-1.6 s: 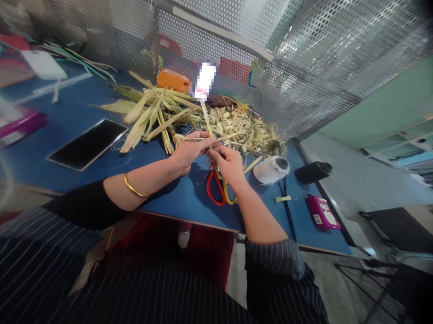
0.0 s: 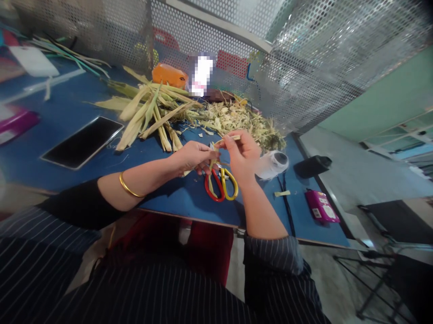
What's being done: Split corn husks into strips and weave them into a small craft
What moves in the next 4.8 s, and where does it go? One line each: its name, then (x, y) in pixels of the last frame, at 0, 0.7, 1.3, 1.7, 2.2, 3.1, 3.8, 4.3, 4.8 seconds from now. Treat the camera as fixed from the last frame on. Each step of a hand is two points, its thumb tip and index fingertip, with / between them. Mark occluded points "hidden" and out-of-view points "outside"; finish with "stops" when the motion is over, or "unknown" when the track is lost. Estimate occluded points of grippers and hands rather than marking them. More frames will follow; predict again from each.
woven corn husk strip piece: (212, 149) (201, 136) (208, 139) (208, 140) (209, 138) (218, 146) (207, 136) (207, 133) (213, 139)
left hand: (225, 154)/(218, 162) (207, 131)/(211, 131) (217, 144)/(216, 142) (212, 138)/(216, 140) (216, 142)/(216, 137) (221, 151)/(217, 157) (213, 138)/(210, 138) (213, 137)/(210, 137) (216, 144)/(217, 148)
right hand: (228, 137)/(224, 140) (206, 152)/(203, 154) (202, 155)/(197, 155) (219, 142)/(219, 144) unknown

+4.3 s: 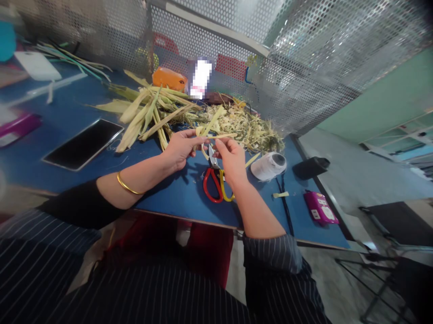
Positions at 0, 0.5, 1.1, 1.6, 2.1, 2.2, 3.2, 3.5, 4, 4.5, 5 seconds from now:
woven corn husk strip piece: (205, 135) (211, 141) (211, 140) (210, 143) (211, 150) (211, 152) (218, 164) (215, 153) (207, 145) stops
left hand: (211, 139)/(208, 139) (214, 146)/(215, 150) (211, 144)/(207, 140) (211, 146)/(207, 143) (212, 153)/(212, 151) (212, 155)/(212, 154) (216, 170)/(216, 175) (215, 157)/(215, 162) (212, 146)/(209, 149) stops
right hand: (216, 139)/(214, 143) (223, 136)/(219, 142) (215, 143)/(215, 147) (213, 147)/(212, 151) (214, 145)/(216, 145) (213, 145)/(214, 148) (220, 142)/(220, 147) (224, 137)/(220, 143) (221, 141)/(219, 143) (201, 156)/(199, 154) (199, 158)/(196, 158)

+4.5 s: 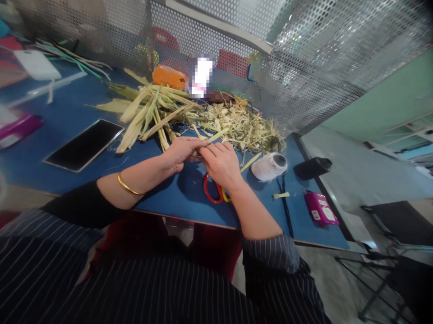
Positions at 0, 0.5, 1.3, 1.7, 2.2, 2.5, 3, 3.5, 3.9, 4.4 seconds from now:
woven corn husk strip piece: (206, 142) (207, 143) (206, 139) (207, 138) (206, 140) (205, 138) (207, 139) (212, 151) (215, 156) (213, 160)
left hand: (211, 143)/(207, 145) (213, 146)/(207, 148) (212, 142)/(208, 144) (214, 139)/(209, 143) (209, 139)/(208, 139) (206, 133)/(207, 137) (212, 140)/(208, 138) (220, 146)/(214, 156) (220, 157)/(217, 163) (219, 155)/(208, 165)
right hand: (201, 156)/(199, 154) (199, 159)/(196, 159) (204, 154)/(202, 157) (203, 155)/(200, 159) (193, 164)/(190, 167) (211, 145)/(214, 148) (208, 148)/(211, 162) (218, 140)/(216, 146) (224, 137)/(225, 150) (227, 138)/(225, 137)

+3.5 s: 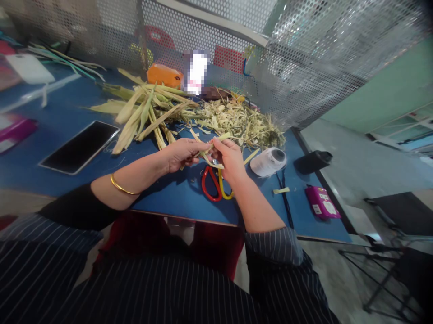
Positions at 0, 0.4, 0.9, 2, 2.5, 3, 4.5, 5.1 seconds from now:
woven corn husk strip piece: (209, 148) (212, 154) (210, 157) (205, 141) (202, 136) (202, 134) (200, 139) (208, 150)
left hand: (217, 143)/(211, 153) (217, 155)/(214, 160) (216, 152)/(206, 163) (212, 140)/(205, 150) (208, 136)/(206, 139) (210, 138)/(208, 137) (205, 139)/(203, 136) (212, 154)/(209, 154)
right hand: (214, 137)/(213, 144) (221, 134)/(222, 147) (223, 134)/(221, 133) (207, 146)/(211, 159) (214, 142)/(214, 144) (199, 149)/(202, 161) (197, 154)/(200, 164) (216, 134)/(213, 145)

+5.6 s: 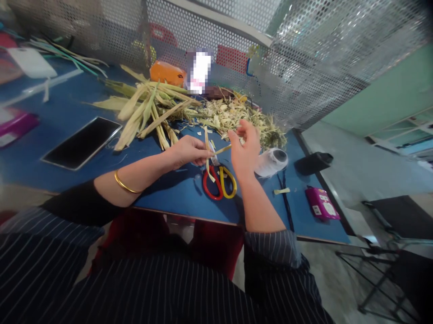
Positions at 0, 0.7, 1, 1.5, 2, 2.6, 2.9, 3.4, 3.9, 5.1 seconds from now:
woven corn husk strip piece: (210, 154) (212, 158) (209, 140) (204, 136) (208, 138) (208, 136) (206, 133) (210, 135) (218, 140) (211, 148)
left hand: (213, 155)/(212, 158) (215, 159)/(212, 164) (213, 134)/(210, 143) (206, 134)/(205, 136) (210, 134)/(212, 138) (210, 135)/(212, 134) (213, 133)/(214, 136) (213, 139)/(211, 133) (209, 138)/(216, 138) (212, 150)/(211, 158)
right hand: (227, 132)/(228, 129) (216, 138)/(215, 145) (227, 132)/(223, 141) (215, 139)/(213, 151) (209, 144)/(209, 151) (213, 141)/(208, 144) (216, 138)/(214, 133) (222, 134)/(224, 133) (225, 134)/(227, 135) (215, 140)/(214, 143)

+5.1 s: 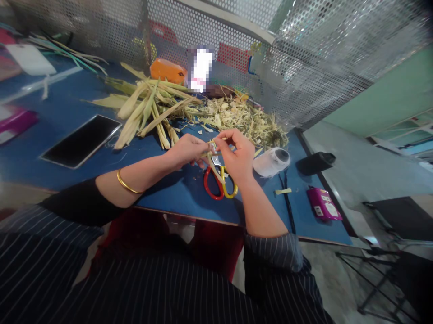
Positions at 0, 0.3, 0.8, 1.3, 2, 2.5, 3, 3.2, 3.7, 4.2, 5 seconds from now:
woven corn husk strip piece: (212, 147) (205, 140) (203, 134) (210, 139) (202, 131) (209, 139) (212, 144) (208, 136) (204, 137) (206, 135) (210, 140)
left hand: (213, 148)/(212, 157) (209, 140)/(213, 143) (213, 137)/(213, 140) (214, 141)/(216, 137) (206, 130)/(203, 130) (213, 147)/(213, 149) (217, 148)/(213, 150) (214, 140)/(211, 141) (211, 141)/(205, 140) (210, 138)/(208, 138) (216, 145)/(207, 141)
right hand: (216, 138)/(215, 142) (213, 143)/(210, 145) (204, 150)/(198, 146) (219, 139)/(218, 144) (220, 136)/(217, 132) (215, 138)/(215, 142) (222, 135)/(221, 139) (227, 131)/(228, 139) (208, 146)/(209, 153) (220, 133)/(216, 138) (217, 138)/(216, 140)

